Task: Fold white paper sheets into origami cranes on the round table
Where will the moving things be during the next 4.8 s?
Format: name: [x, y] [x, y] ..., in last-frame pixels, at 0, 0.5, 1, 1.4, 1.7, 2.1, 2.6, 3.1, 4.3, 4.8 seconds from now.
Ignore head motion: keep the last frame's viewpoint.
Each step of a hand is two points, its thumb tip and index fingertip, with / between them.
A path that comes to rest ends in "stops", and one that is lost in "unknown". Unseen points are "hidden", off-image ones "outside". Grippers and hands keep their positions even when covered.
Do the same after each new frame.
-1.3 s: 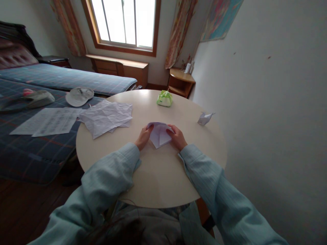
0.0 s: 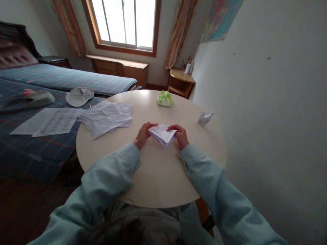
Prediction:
partly folded white paper: [163, 135] [160, 144] [160, 145] [160, 145] [163, 138] [159, 136] stops
left hand: [151, 123]/[157, 127] [159, 129]/[158, 128] [159, 130]/[159, 128] [160, 131]/[160, 129] [161, 132]/[160, 131] [154, 128]/[154, 129] [152, 130]/[151, 128] [151, 130]/[151, 129] [161, 148]/[163, 132] [159, 132]/[163, 134]
right hand: [173, 132]/[168, 129] [166, 135]/[163, 135] [164, 133]/[162, 128] [163, 135]/[163, 131] [167, 130]/[169, 126] [166, 132]/[168, 128] [168, 133]/[168, 130] [168, 134]/[167, 131] [165, 134]/[161, 132] [162, 135]/[161, 132]

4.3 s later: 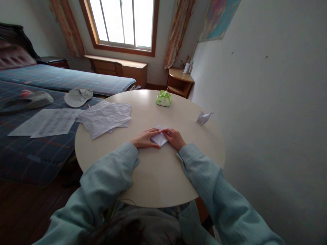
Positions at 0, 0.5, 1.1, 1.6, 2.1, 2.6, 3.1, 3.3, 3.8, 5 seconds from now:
partly folded white paper: [160, 138] [159, 137] [161, 134] [160, 132] stops
left hand: [160, 148]/[162, 132] [158, 132]/[162, 134] [155, 129]/[155, 129] [162, 139]/[165, 134] [159, 137]/[161, 132] [158, 137]/[160, 130] [155, 134]/[155, 122] [155, 134]/[155, 122] [155, 136]/[159, 129] [158, 140]/[164, 134]
right hand: [164, 134]/[160, 132] [160, 135]/[159, 132] [167, 132]/[162, 130] [167, 133]/[161, 131] [168, 133]/[165, 133] [169, 129]/[169, 129] [168, 132]/[167, 131] [169, 133]/[163, 131] [167, 135]/[160, 134] [162, 135]/[161, 131]

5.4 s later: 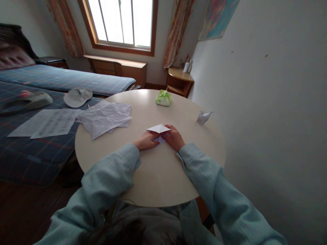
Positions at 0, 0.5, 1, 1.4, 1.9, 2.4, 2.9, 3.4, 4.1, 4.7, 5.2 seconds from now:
left hand: [158, 144]/[164, 132] [160, 139]/[165, 130] [157, 134]/[158, 131] [157, 135]/[158, 134] [162, 136]/[160, 134] [159, 134]/[158, 133] [157, 135]/[157, 133] [160, 136]/[156, 135] [159, 134]/[156, 134] [157, 135]/[158, 133] [156, 135]/[159, 132]
right hand: [163, 135]/[161, 130] [163, 135]/[161, 130] [163, 133]/[166, 128] [159, 138]/[160, 127] [159, 138]/[160, 128] [158, 140]/[159, 128] [157, 140]/[158, 128] [158, 140]/[156, 130] [157, 140]/[157, 129] [158, 140]/[158, 129] [161, 135]/[159, 132]

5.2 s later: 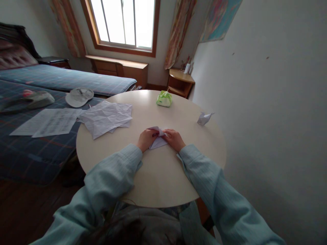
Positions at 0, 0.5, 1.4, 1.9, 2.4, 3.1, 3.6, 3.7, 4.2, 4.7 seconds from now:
partly folded white paper: [158, 138] [159, 136] [160, 143] stops
left hand: [157, 135]/[160, 133] [157, 136]/[159, 133] [163, 134]/[162, 127] [160, 131]/[162, 131] stops
right hand: [162, 136]/[160, 133] [164, 134]/[163, 134] [165, 135]/[163, 136] [162, 138]/[165, 141] stops

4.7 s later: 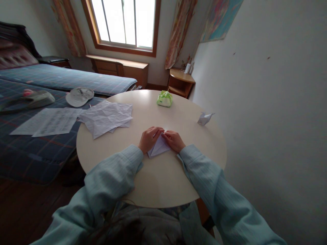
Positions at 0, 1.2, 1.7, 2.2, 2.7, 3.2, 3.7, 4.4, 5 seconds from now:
partly folded white paper: [159, 145] [162, 136] [162, 136] [162, 136] [164, 135] stops
left hand: [163, 131]/[165, 133] [157, 136]/[156, 125] [156, 136]/[157, 126] [155, 136]/[157, 128] [158, 136]/[159, 128] [159, 136]/[163, 132] [162, 142]/[165, 134] [160, 144]/[167, 141] [160, 139]/[164, 137]
right hand: [161, 134]/[164, 141] [165, 134]/[166, 135] [165, 134]/[166, 134] [165, 134]/[165, 135] [162, 138]/[167, 131] [165, 135]/[169, 131] [168, 135]/[169, 131] stops

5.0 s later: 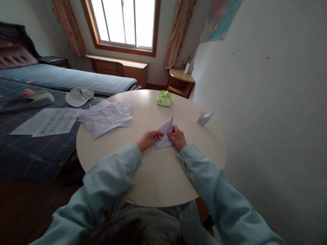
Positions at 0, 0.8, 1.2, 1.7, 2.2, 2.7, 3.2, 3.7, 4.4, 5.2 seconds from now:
partly folded white paper: [165, 134] [163, 135] [164, 135] [164, 136] [164, 136] [164, 136] [164, 136] [163, 136] [164, 142] [164, 149]
left hand: [160, 138]/[164, 137] [159, 137]/[162, 136] [159, 137]/[161, 135] [159, 137]/[163, 135] [159, 137]/[163, 135] [159, 137]/[164, 135] [158, 137]/[161, 135] [157, 136]/[158, 133] [158, 136]/[158, 134] [165, 135]/[165, 135]
right hand: [169, 133]/[169, 131] [168, 134]/[168, 131] [168, 134]/[168, 132] [168, 134]/[168, 132] [168, 134]/[168, 132] [168, 134]/[168, 132] [168, 134]/[168, 132] [168, 134]/[167, 132] [163, 137]/[164, 133] [159, 142]/[159, 140]

